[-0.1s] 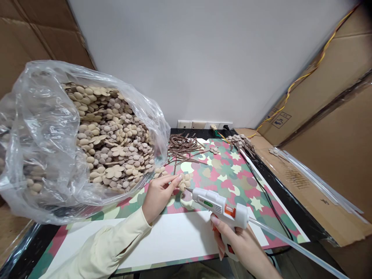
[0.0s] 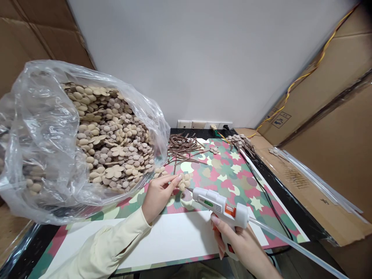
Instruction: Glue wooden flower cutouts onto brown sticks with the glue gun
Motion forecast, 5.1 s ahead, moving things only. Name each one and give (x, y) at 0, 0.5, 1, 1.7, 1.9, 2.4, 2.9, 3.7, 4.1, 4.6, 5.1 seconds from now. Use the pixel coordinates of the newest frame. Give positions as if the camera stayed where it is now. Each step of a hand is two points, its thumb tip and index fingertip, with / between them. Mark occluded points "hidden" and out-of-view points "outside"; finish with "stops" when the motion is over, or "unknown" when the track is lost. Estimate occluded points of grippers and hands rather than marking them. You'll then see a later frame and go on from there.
white hot glue gun: (222, 208) (234, 209) (223, 205) (225, 206) (225, 206) (223, 209) (258, 188) (242, 183) stops
wooden flower cutout: (184, 182) (184, 180) (185, 186) (184, 185) (184, 184) (184, 183) (181, 178) (179, 180) (178, 178) (182, 184) (185, 194)
thin brown stick: hidden hidden hidden hidden hidden hidden hidden hidden (193, 164) (197, 165) (189, 180)
left hand: (181, 179)/(184, 181) (180, 177)/(182, 177) (183, 181)/(186, 186) (182, 179)/(185, 181) (182, 178)/(185, 182) (181, 177)/(182, 190) (178, 173)/(181, 184) (178, 174)/(181, 187) (175, 172)/(180, 174) (179, 177)/(185, 180) (183, 185)/(188, 188)
right hand: (212, 215)/(221, 244) (219, 216)/(222, 235) (214, 214)/(222, 240) (214, 216)/(224, 242) (214, 216)/(225, 244) (214, 219)/(223, 245) (252, 194)/(256, 197) (191, 155)/(185, 155) (203, 158)/(200, 163) (202, 155)/(196, 159) (198, 171)/(193, 177)

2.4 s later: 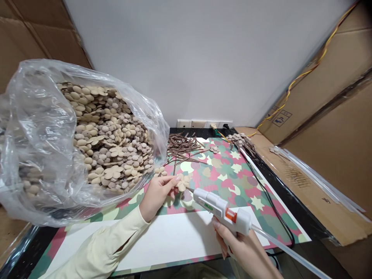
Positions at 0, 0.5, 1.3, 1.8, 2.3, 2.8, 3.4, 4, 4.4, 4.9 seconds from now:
white hot glue gun: (223, 212) (258, 187) (249, 180) stops
wooden flower cutout: (183, 183) (181, 178) (179, 180) (178, 178) (182, 185) (184, 194) (186, 193) (189, 197) stops
thin brown stick: hidden hidden hidden (192, 164) (196, 165) (189, 180) (184, 191) (178, 203) (180, 203) (181, 205)
left hand: (180, 177)/(181, 190) (177, 173)/(181, 184) (177, 174)/(180, 187) (174, 173)/(179, 174) (179, 177)/(184, 180) (182, 185)/(187, 188) (185, 185)/(190, 192) (188, 187)/(194, 196) (189, 188)/(194, 194) (190, 190)/(194, 201)
right hand: (214, 220)/(223, 246) (253, 194)/(257, 197) (191, 155)/(185, 155) (203, 158)/(199, 163) (201, 154)/(195, 159) (198, 171)/(193, 177) (186, 179)/(186, 181) (183, 177)/(187, 181) (184, 180)/(188, 182) (187, 180)/(189, 183)

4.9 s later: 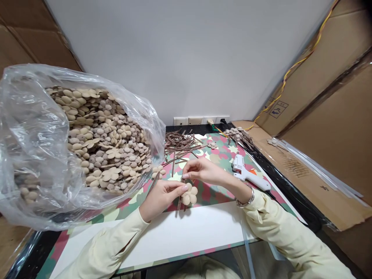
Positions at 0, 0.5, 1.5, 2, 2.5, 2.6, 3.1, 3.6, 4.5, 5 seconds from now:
wooden flower cutout: (189, 195) (188, 192) (183, 181) (182, 182) (180, 178) (178, 178) (179, 180) (184, 177) (178, 178) (176, 177)
thin brown stick: (180, 201) (180, 200) (187, 193) (189, 191) (188, 188) (185, 188) (189, 190) (190, 192) (186, 188) (186, 186)
left hand: (188, 186)/(192, 197) (187, 186)/(192, 193) (178, 178)/(181, 178) (180, 179)/(182, 179) (177, 175)/(179, 173) (175, 173)/(178, 170) (180, 175)/(182, 177) (178, 176)/(179, 176) (176, 176)/(177, 175) (177, 172)/(178, 173)
right hand: (184, 177)/(187, 180) (184, 174)/(186, 177) (190, 176)/(187, 183) (186, 178)/(187, 181) (185, 175)/(187, 168) (184, 179)/(185, 171) (183, 180)/(182, 178) (182, 183)/(182, 174) (193, 179)/(185, 168) (195, 171)/(187, 169)

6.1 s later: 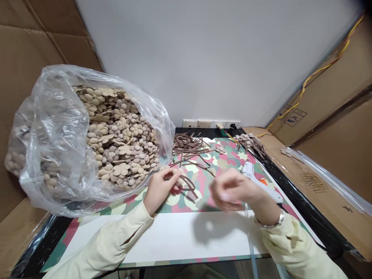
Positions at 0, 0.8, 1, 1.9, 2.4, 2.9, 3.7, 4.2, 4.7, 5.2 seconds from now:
wooden flower cutout: (176, 178) (182, 175) (185, 176) (185, 178) (182, 175) (181, 175) (244, 137) hidden hidden hidden
thin brown stick: (188, 184) hidden hidden (187, 195) (186, 191) (186, 192) (244, 151) hidden hidden hidden
left hand: (183, 172)/(182, 177) (182, 172)/(183, 175) (186, 175)/(186, 186) (184, 175)/(188, 178) (181, 172)/(185, 176) (180, 170)/(183, 173) (178, 169)/(180, 166) (183, 174)/(187, 179) (189, 181)/(194, 186) (178, 171)/(181, 177)
right hand: (226, 198)/(231, 205) (190, 178)/(194, 184) (186, 187)/(189, 188) (188, 175)/(192, 192) (191, 185)/(202, 184) (212, 156)/(210, 166) (243, 134)/(244, 129) (228, 150)/(222, 149) (188, 192)/(180, 177) (191, 187)/(182, 168)

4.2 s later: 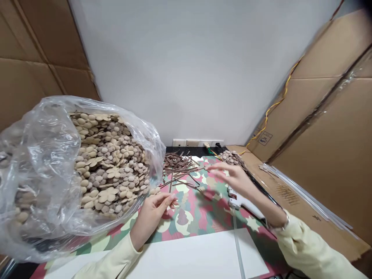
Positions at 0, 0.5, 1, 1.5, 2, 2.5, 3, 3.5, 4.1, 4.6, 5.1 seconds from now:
wooden flower cutout: hidden hidden hidden hidden hidden hidden hidden hidden (154, 198) (175, 209) (160, 199)
left hand: (175, 196)/(178, 201) (181, 204)/(186, 208) (170, 194)/(173, 200) (180, 210)/(183, 216) (174, 204)/(174, 214) (154, 183)/(156, 190) (124, 176)/(132, 174) (116, 180)/(116, 189) (153, 202)/(157, 212) (178, 207)/(180, 211) (162, 205)/(163, 196)
right hand: (215, 170)/(210, 169) (181, 215)/(172, 200) (183, 209)/(174, 190) (182, 211)/(175, 192) (183, 204)/(177, 193) (190, 197)/(185, 192) (218, 175)/(220, 175) (235, 161)/(235, 170) (209, 170)/(208, 175) (205, 197)/(201, 197) (246, 207)/(242, 196)

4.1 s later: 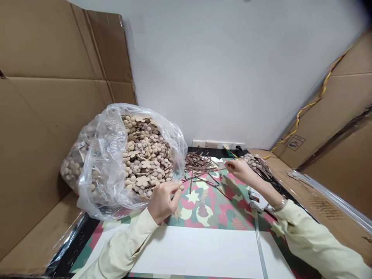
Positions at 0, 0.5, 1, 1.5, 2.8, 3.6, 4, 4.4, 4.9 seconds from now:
white hot glue gun: (259, 201) (259, 201) (262, 200) (283, 195) (230, 217) (229, 217) (229, 218) (230, 218) (239, 221)
wooden flower cutout: (180, 187) (198, 198) (185, 187) (194, 190) (196, 194) stops
left hand: (179, 190)/(182, 199) (201, 196)/(201, 201) (188, 192)/(188, 185) (194, 186)/(194, 187) (195, 192)/(197, 195) stops
right hand: (229, 169)/(228, 174) (226, 190)/(222, 191) (270, 211)/(265, 200) (269, 200)/(265, 198) (223, 227)/(220, 233) (223, 226)/(223, 238) (224, 228)/(224, 244) (224, 228)/(224, 244) (232, 232)/(232, 245)

